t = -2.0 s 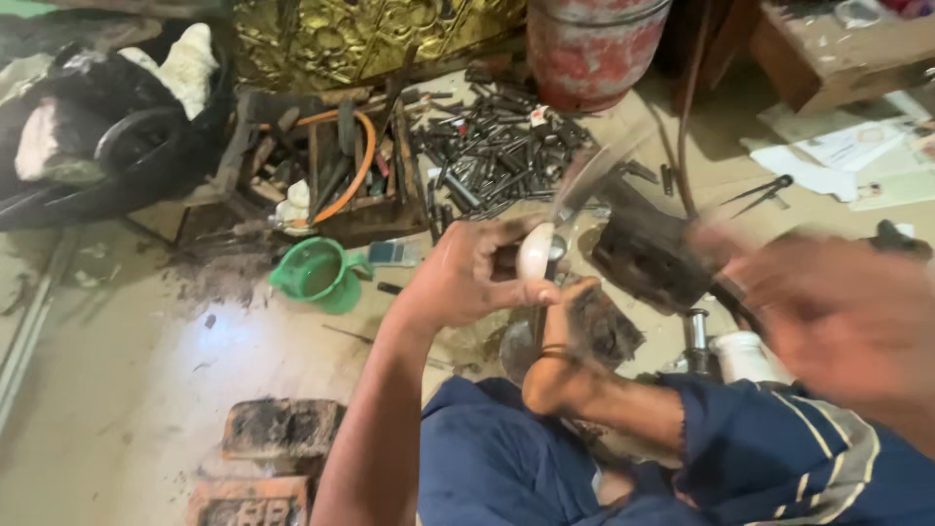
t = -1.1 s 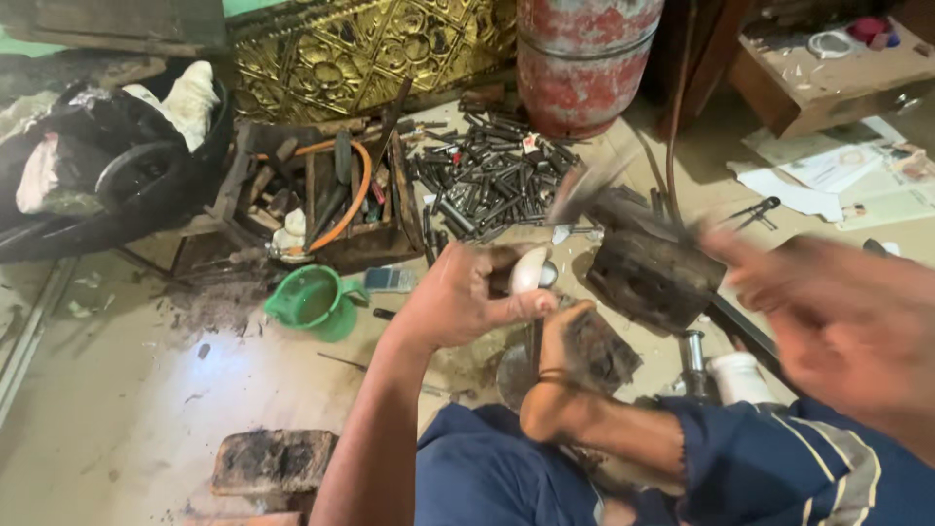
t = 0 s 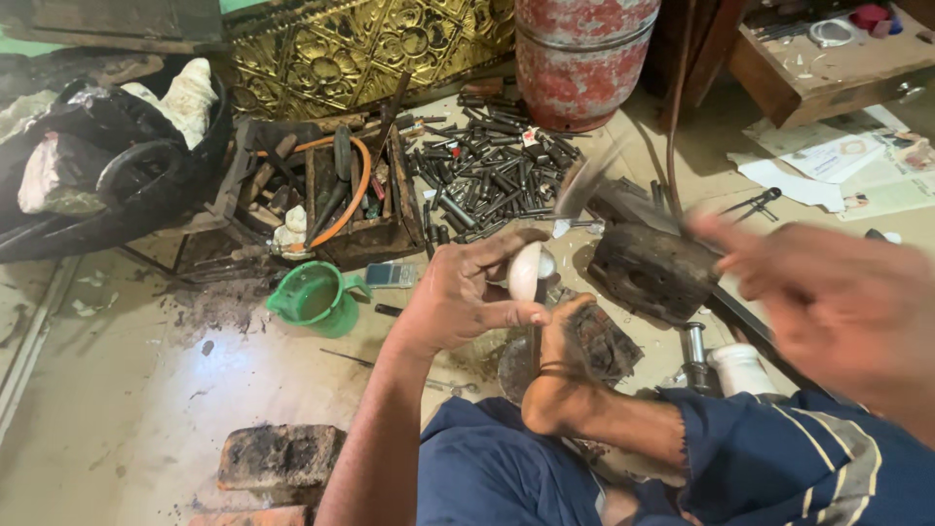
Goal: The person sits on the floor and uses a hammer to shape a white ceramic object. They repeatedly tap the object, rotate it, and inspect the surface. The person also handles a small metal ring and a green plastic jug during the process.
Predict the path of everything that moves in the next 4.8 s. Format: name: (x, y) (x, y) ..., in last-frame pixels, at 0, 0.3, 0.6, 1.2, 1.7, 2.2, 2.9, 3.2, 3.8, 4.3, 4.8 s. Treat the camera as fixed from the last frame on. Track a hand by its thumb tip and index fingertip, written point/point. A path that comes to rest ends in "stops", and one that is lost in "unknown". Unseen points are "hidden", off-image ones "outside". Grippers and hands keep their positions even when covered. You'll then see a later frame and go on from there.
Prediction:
steel hammer with black handle: (646, 213) (678, 186) (718, 153) (615, 247) (617, 246) (651, 206) (616, 245) (605, 257) (634, 226) (615, 243) (617, 237)
left hand: (542, 317)/(540, 235) (547, 314)/(543, 242) (551, 310)/(538, 239) (549, 300)/(534, 252) (544, 319)/(542, 221) (541, 317)/(537, 241) (549, 300)/(538, 238) (549, 307)/(538, 217) (543, 317)/(535, 225) (544, 316)/(533, 241) (546, 306)/(523, 245)
right hand: (749, 274)/(704, 212) (747, 288)/(720, 234) (756, 266)/(735, 219) (730, 301)/(682, 242) (722, 322)/(681, 252) (740, 280)/(703, 233) (732, 305)/(693, 240) (728, 320)/(674, 254) (732, 287)/(698, 227) (719, 318)/(690, 253) (723, 300)/(690, 236)

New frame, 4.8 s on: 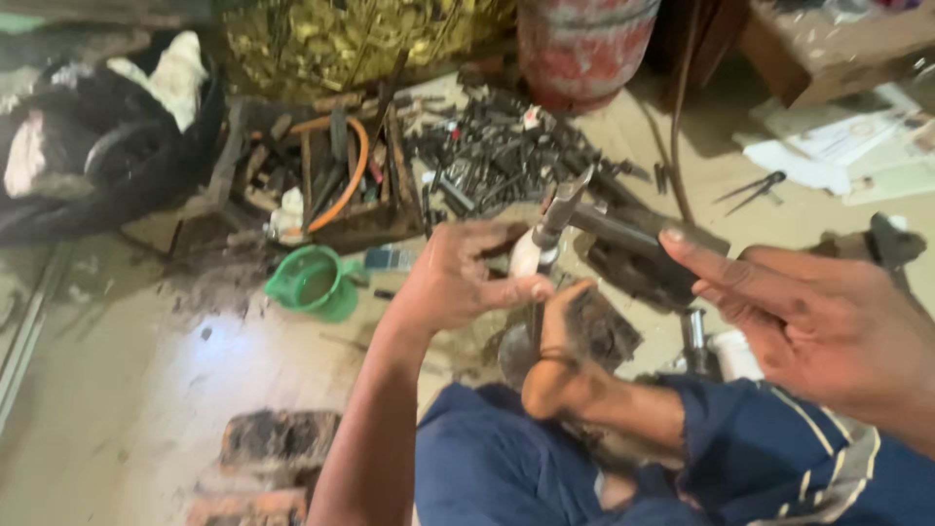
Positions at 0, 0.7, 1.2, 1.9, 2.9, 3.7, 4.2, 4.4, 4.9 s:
steel hammer with black handle: (615, 231) (612, 243) (724, 148) (710, 158) (618, 243) (696, 168) (713, 178) (678, 203) (612, 245)
left hand: (544, 300)/(521, 239) (535, 322)/(539, 226) (542, 316)/(532, 236) (542, 306)/(519, 236) (537, 324)/(539, 226) (540, 308)/(530, 249) (548, 295)/(531, 246) (548, 293)/(527, 248) (541, 328)/(540, 216)
right hand: (720, 293)/(687, 228) (716, 313)/(675, 239) (713, 295)/(696, 256) (743, 285)/(720, 226) (719, 318)/(682, 246) (748, 282)/(738, 229) (746, 281)/(723, 228) (740, 301)/(716, 237) (717, 319)/(675, 247)

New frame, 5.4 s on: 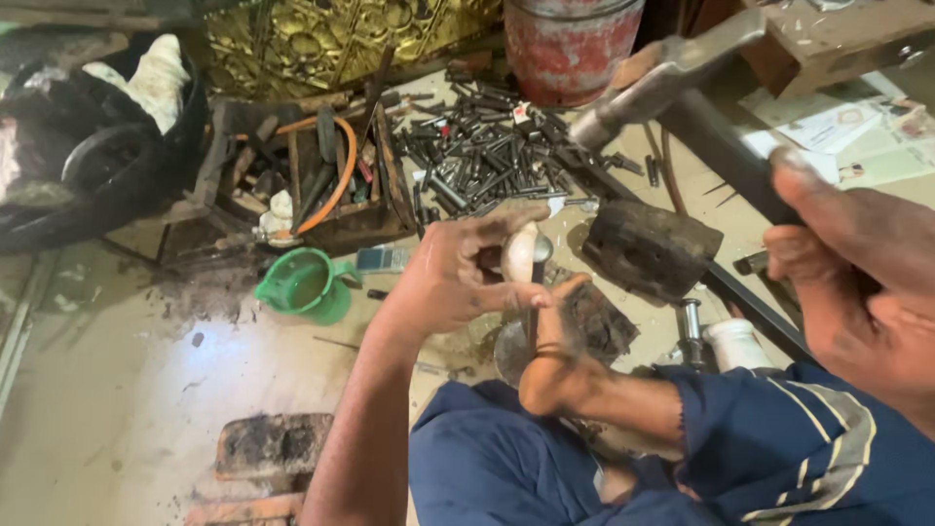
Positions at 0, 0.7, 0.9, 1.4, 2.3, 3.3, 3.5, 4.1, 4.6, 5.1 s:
steel hammer with black handle: (723, 149) (608, 248) (623, 239) (623, 223) (629, 227) (669, 204) (730, 145) (653, 205) (609, 245) (784, 128)
left hand: (543, 313)/(535, 228) (552, 309)/(538, 219) (543, 314)/(534, 224) (539, 323)/(536, 227) (543, 291)/(508, 242) (537, 322)/(537, 225) (545, 320)/(532, 256) (546, 303)/(534, 234) (540, 321)/(538, 222) (540, 325)/(531, 227)
right hand: (747, 258)/(730, 203) (738, 324)/(673, 255) (734, 312)/(683, 240) (788, 273)/(758, 205) (755, 285)/(708, 233) (742, 283)/(700, 224) (745, 286)/(710, 227) (730, 306)/(686, 246) (721, 311)/(677, 242) (811, 244)/(832, 174)

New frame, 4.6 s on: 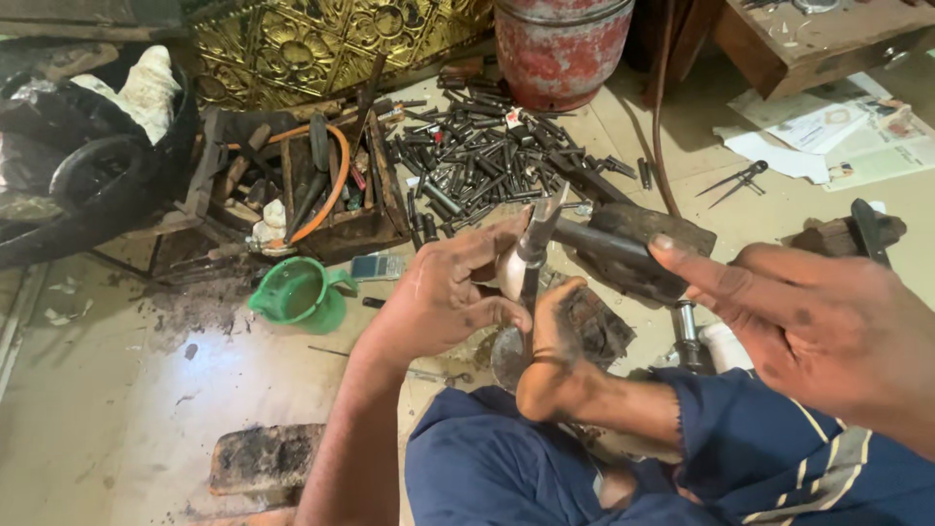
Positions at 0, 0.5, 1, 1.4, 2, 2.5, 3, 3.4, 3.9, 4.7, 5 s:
steel hammer with black handle: (602, 243) (776, 120) (722, 140) (607, 248) (660, 213) (606, 252) (705, 157) (603, 245) (605, 249) (720, 142) (701, 160)
left hand: (534, 321)/(529, 221) (534, 326)/(523, 226) (538, 318)/(520, 249) (540, 308)/(522, 234) (537, 295)/(521, 248) (530, 325)/(525, 218) (540, 312)/(524, 228) (544, 302)/(524, 233) (536, 320)/(524, 225) (537, 325)/(520, 232) (541, 317)/(514, 231)
right hand: (716, 307)/(670, 238) (805, 238)/(825, 166) (738, 265)/(729, 203) (719, 312)/(679, 258) (738, 285)/(706, 225) (714, 322)/(680, 260) (725, 273)/(703, 229) (733, 297)/(712, 239) (717, 310)/(676, 243) (778, 232)/(751, 222) (800, 270)/(773, 216)

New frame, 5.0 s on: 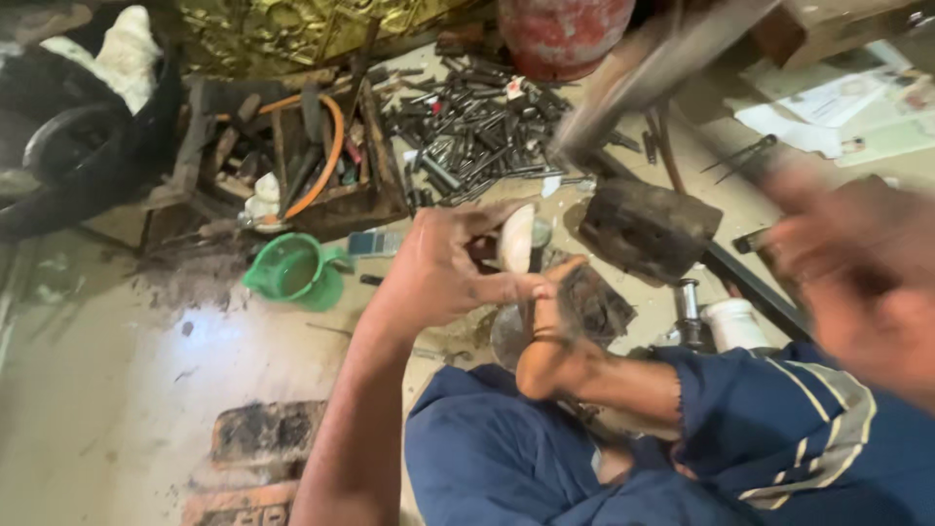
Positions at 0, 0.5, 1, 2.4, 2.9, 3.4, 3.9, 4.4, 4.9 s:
small white bowl-shaped piece: (516, 241) (513, 235) (509, 237) (515, 254) (513, 252) (506, 261) (516, 247) stops
steel hammer with black handle: (713, 139) (733, 119) (604, 232) (605, 243) (678, 166) (614, 229) (623, 230) (632, 202) (721, 122)
left hand: (544, 303)/(516, 214) (552, 287)/(522, 217) (546, 299)/(527, 194) (548, 302)/(535, 190) (541, 304)/(534, 207) (543, 295)/(524, 241) (541, 302)/(528, 193) (534, 307)/(526, 206) (540, 299)/(516, 207)
right hand: (814, 253)/(786, 197) (727, 298)/(695, 245) (733, 311)/(691, 245) (714, 309)/(669, 238) (745, 256)/(722, 212) (732, 292)/(693, 238) (717, 288)/(693, 225) (751, 290)/(717, 229) (742, 288)/(709, 228)

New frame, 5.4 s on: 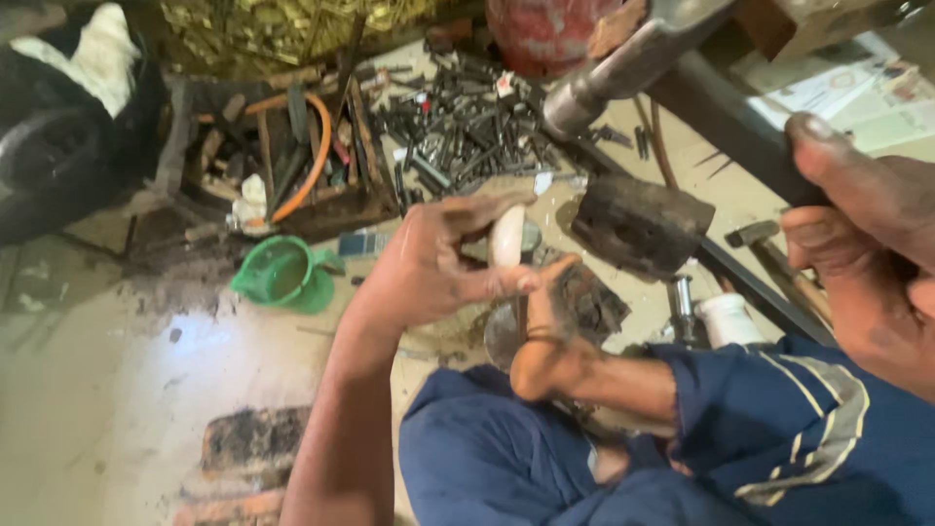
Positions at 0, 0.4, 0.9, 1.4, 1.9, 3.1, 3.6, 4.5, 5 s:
small white bowl-shaped piece: (505, 237) (504, 247) (503, 258) (506, 248) (506, 252) (503, 249) (506, 246) (508, 237) (507, 246)
steel hammer with black handle: (723, 117) (601, 221) (602, 226) (692, 143) (648, 180) (684, 135) (662, 161) (607, 217) (614, 218)
left hand: (534, 294)/(512, 206) (531, 283)/(509, 214) (528, 305)/(520, 203) (531, 303)/(525, 201) (535, 293)/(511, 208) (526, 313)/(518, 202) (528, 295)/(509, 202) (541, 281)/(514, 210) (535, 303)/(522, 190)
right hand: (740, 259)/(716, 181) (739, 282)/(699, 213) (719, 293)/(683, 226) (742, 274)/(708, 199) (748, 262)/(714, 189) (718, 279)/(678, 214) (746, 243)/(720, 188) (717, 276)/(680, 214) (720, 290)/(679, 226)

